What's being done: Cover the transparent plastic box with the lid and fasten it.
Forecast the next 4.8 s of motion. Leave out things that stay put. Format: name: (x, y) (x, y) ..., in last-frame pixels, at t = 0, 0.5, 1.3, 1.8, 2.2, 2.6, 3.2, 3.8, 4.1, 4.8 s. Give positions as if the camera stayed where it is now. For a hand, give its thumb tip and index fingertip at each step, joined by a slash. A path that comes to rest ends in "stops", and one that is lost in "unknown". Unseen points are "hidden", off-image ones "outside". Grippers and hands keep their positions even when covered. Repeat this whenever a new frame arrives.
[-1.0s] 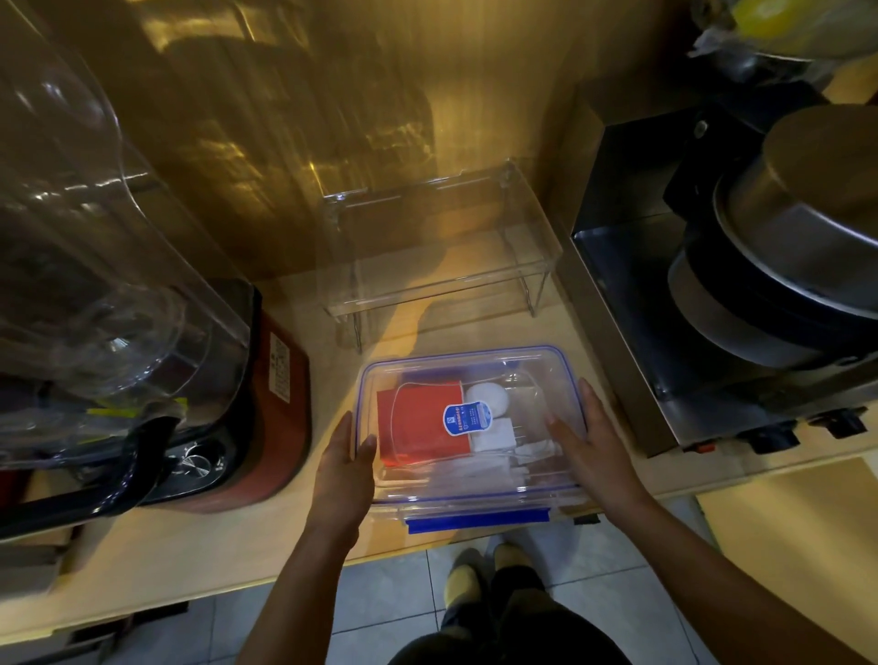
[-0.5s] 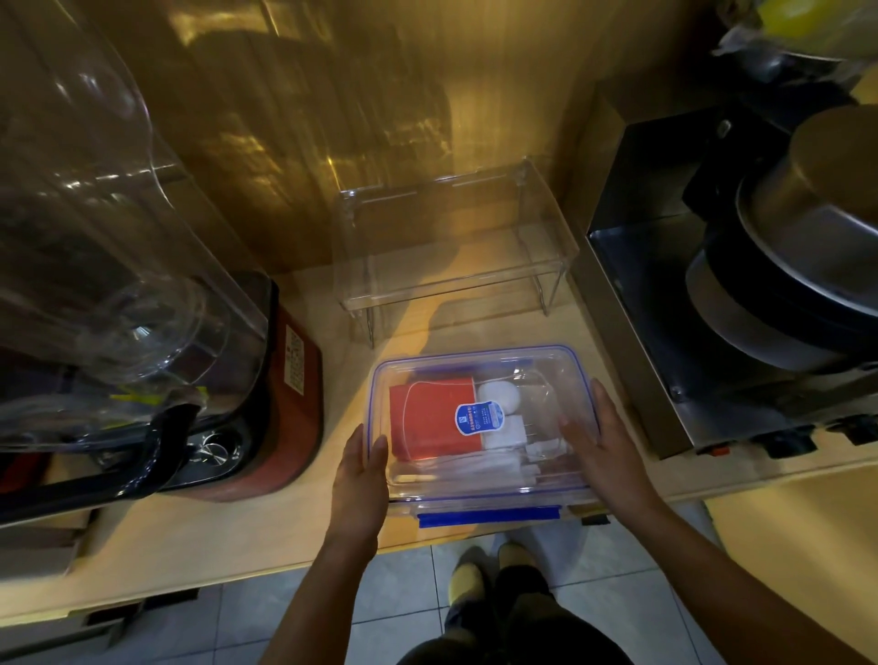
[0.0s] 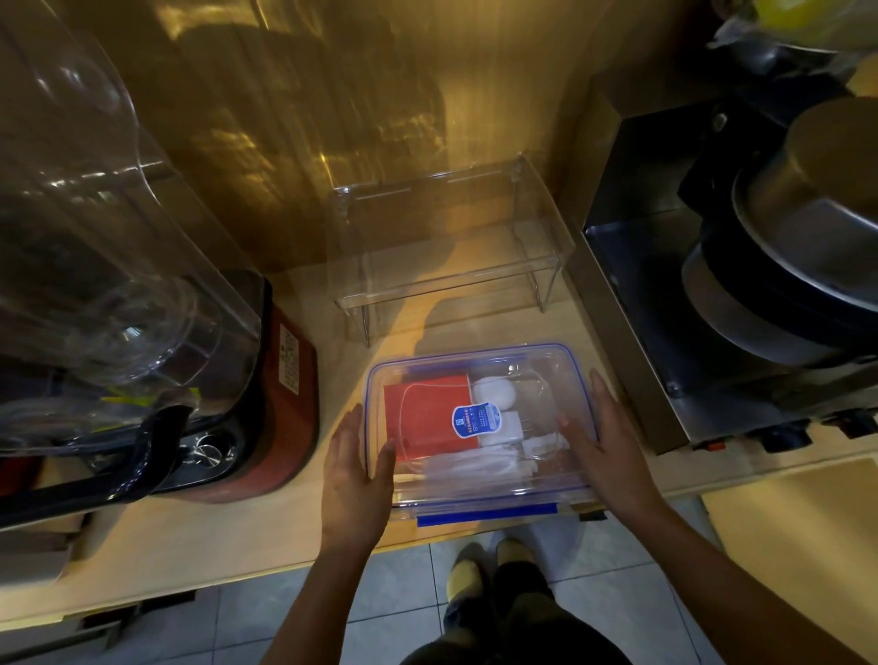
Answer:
clear lid with blue rim and clips: (479, 422) (479, 420) (479, 418) (475, 416) (475, 415) (476, 414) (477, 415) (476, 415) (472, 418) (454, 286)
transparent plastic box with red and white contents: (475, 435) (475, 435) (475, 435) (475, 435) (475, 435) (475, 435) (474, 421) (474, 421) (471, 426) (456, 319)
left hand: (393, 438)/(360, 403) (433, 394)/(410, 352) (433, 395)/(408, 353) (438, 408)/(422, 383) (467, 547)/(492, 445) (485, 519)/(512, 448) (495, 498)/(526, 444) (484, 448)/(495, 402) (404, 406)/(356, 387) (288, 286)/(300, 254)
right hand: (559, 412)/(587, 366) (518, 376)/(531, 330) (476, 348)/(486, 320) (464, 353)/(470, 331) (464, 352)/(464, 328) (462, 351)/(463, 333) (439, 358)/(435, 333) (458, 352)/(460, 325) (540, 359)/(544, 370) (582, 236)/(571, 233)

